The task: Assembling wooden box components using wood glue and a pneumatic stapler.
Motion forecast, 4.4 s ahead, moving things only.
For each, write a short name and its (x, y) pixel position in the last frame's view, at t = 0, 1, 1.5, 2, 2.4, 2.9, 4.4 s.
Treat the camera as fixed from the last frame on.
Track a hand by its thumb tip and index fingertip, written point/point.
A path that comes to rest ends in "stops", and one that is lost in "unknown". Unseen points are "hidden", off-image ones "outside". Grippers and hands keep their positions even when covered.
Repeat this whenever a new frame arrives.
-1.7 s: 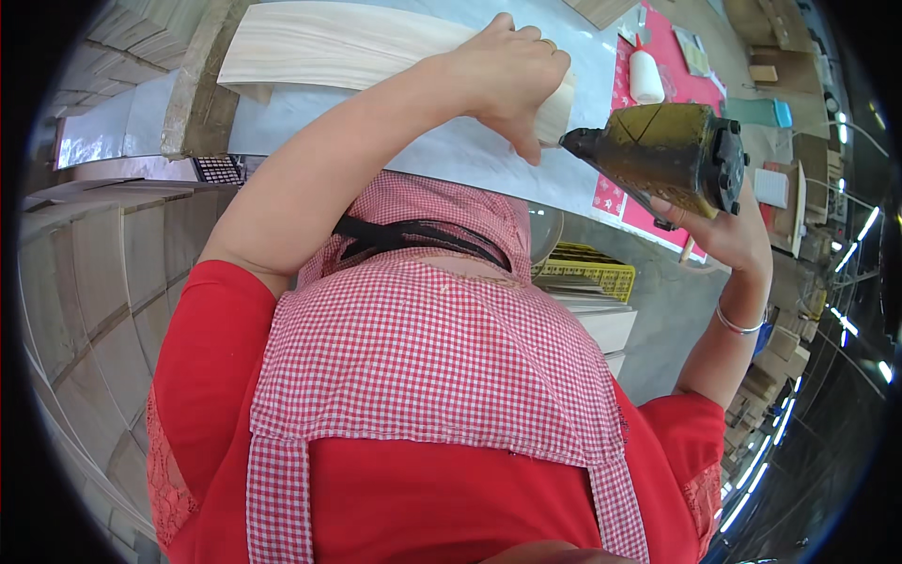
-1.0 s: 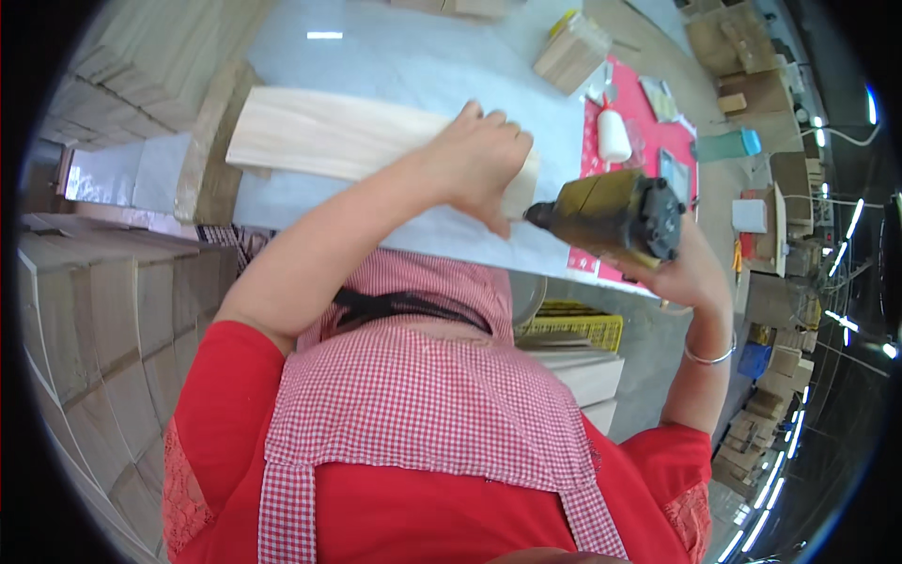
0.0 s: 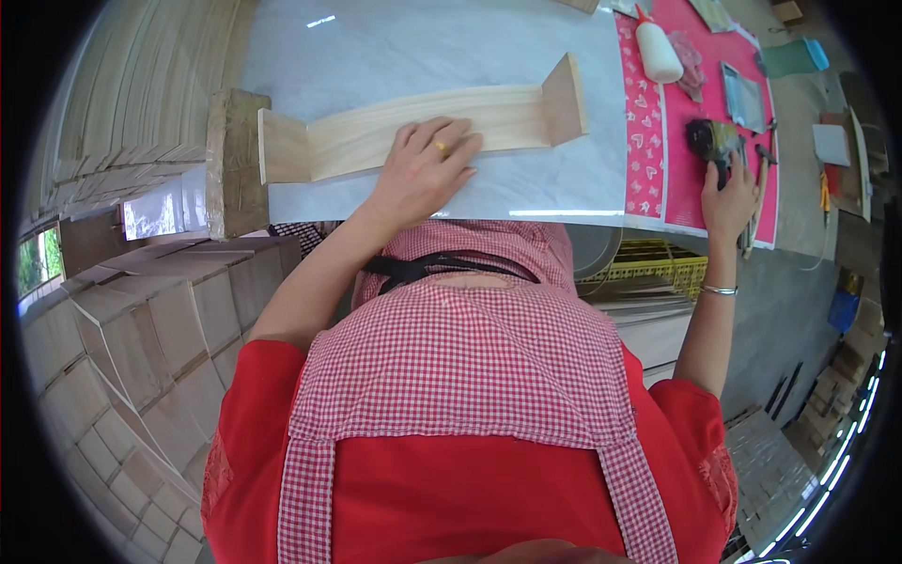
U-shaped wooden box frame: (426, 124) (420, 126) (416, 118) (421, 100) (409, 92) (406, 88) (417, 87)
wooden-handled hammer: (758, 190) (758, 190) (758, 190) (763, 187) (770, 185) (628, 108) (791, 157)
left hand: (466, 173)/(474, 139) (523, 149)/(514, 97) (523, 130)/(515, 98) (518, 96)/(503, 95) (514, 90)/(539, 39) (521, 86)/(557, 49) (508, 91)/(555, 44)
right hand: (711, 167)/(730, 148) (566, 151)/(566, 130) (582, 144)/(579, 126) (757, 200)/(764, 204) (755, 200)/(763, 209) (662, 170)/(675, 135) (758, 182)/(769, 179)

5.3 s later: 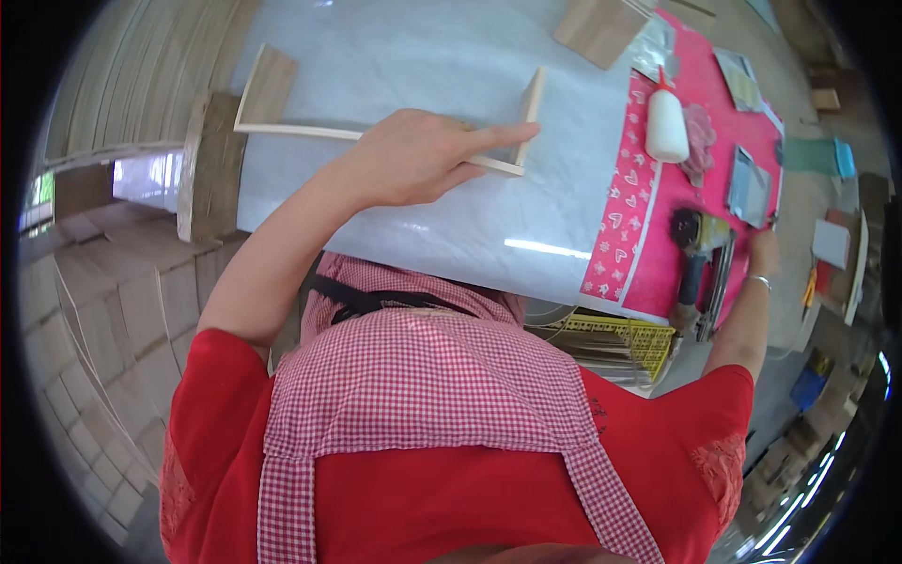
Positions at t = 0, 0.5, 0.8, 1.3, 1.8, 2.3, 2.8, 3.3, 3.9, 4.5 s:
yellow-handled pliers: (771, 228) (769, 216) (519, 285) (575, 190) (577, 187) (569, 190) (602, 187) (639, 241) (747, 258) (748, 273)
left hand: (470, 168)/(528, 127) (480, 175)/(533, 132) (485, 171)/(532, 130) (491, 165)/(538, 128) (498, 164)/(543, 129) (499, 166)/(545, 131) (497, 166)/(542, 130) (496, 170)/(541, 133) (483, 165)/(534, 125) (482, 161)/(515, 123)
right hand: (758, 235)/(761, 238) (772, 231)/(763, 228) (484, 332)/(510, 298) (595, 231)/(601, 189) (609, 225)/(614, 180) (597, 224)/(614, 198) (604, 232)/(622, 218) (639, 260)/(663, 238) (740, 238)/(759, 246) (534, 189)/(555, 115)

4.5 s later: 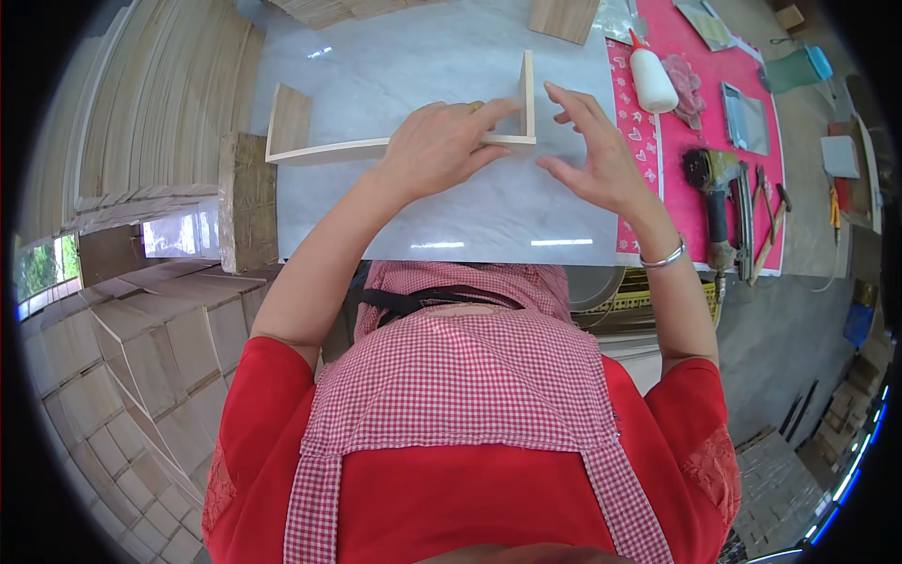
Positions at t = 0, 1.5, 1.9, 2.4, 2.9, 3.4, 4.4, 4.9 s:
U-shaped wooden box frame: (397, 144) (401, 160) (417, 154) (421, 153) (424, 150) (424, 150) (422, 152) (405, 141)
left hand: (497, 146)/(516, 106) (506, 155)/(521, 154) (522, 160)/(532, 162) (505, 222)/(544, 141) (501, 226)/(545, 141) (501, 224)/(544, 143) (505, 221)/(543, 142) (516, 217)/(550, 130)
right hand: (549, 162)/(548, 90) (545, 205)/(558, 130) (550, 146)/(525, 142) (546, 147)/(522, 149) (546, 148)/(521, 149) (541, 147)/(520, 149) (652, 162)/(664, 147) (709, 213)/(734, 197)

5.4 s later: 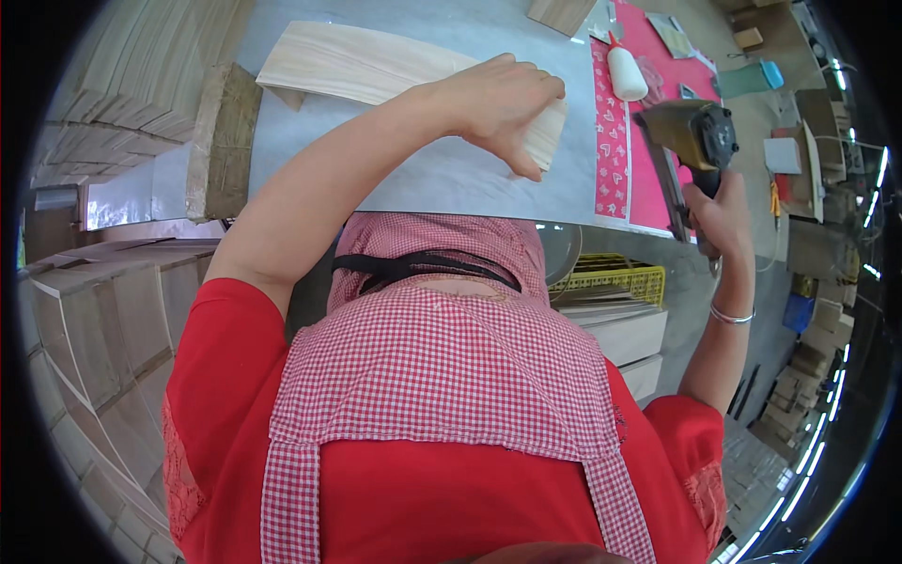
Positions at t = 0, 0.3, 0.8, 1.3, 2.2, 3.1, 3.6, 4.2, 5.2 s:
U-shaped wooden box frame: (414, 75) (412, 74) (411, 74) (412, 74) (435, 114) (463, 117) (458, 121) (463, 122) hidden
pneumatic stapler: (691, 148) (659, 129) (651, 116) (655, 114) (674, 161) (656, 162) stops
white glue bottle with red nozzle: (626, 72) (626, 72) (626, 72) (626, 72) (626, 72) (687, 59) (431, 99) (403, 91) (430, 41)
left hand: (526, 166)/(553, 96) (528, 168)/(551, 98) (529, 169)/(549, 101) (530, 173)/(550, 99) (432, 153)/(441, 130) (490, 154)/(478, 93) (484, 141)/(475, 98) (494, 146)/(480, 96) unknown
right hand: (684, 185)/(690, 184) (654, 164)/(662, 146) (646, 154)/(655, 127) (653, 152)/(662, 140) (666, 159)/(683, 146) (686, 67)/(696, 71) (439, 117)/(479, 52) (415, 116)/(442, 40) (435, 48)/(475, 10)

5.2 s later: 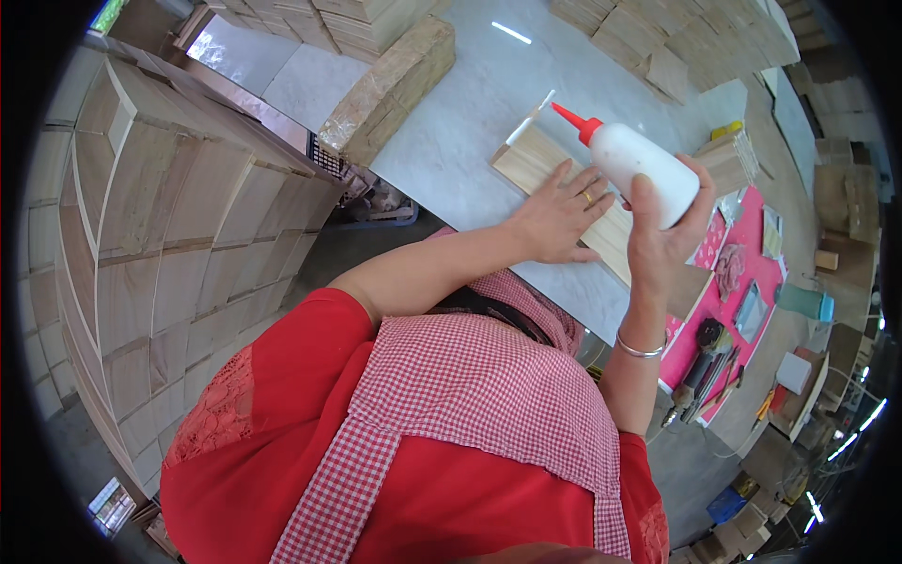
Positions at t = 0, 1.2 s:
white glue bottle with red nozzle: (641, 169) (710, 363)
right hand: (639, 175)/(679, 162) (718, 378)/(739, 350)

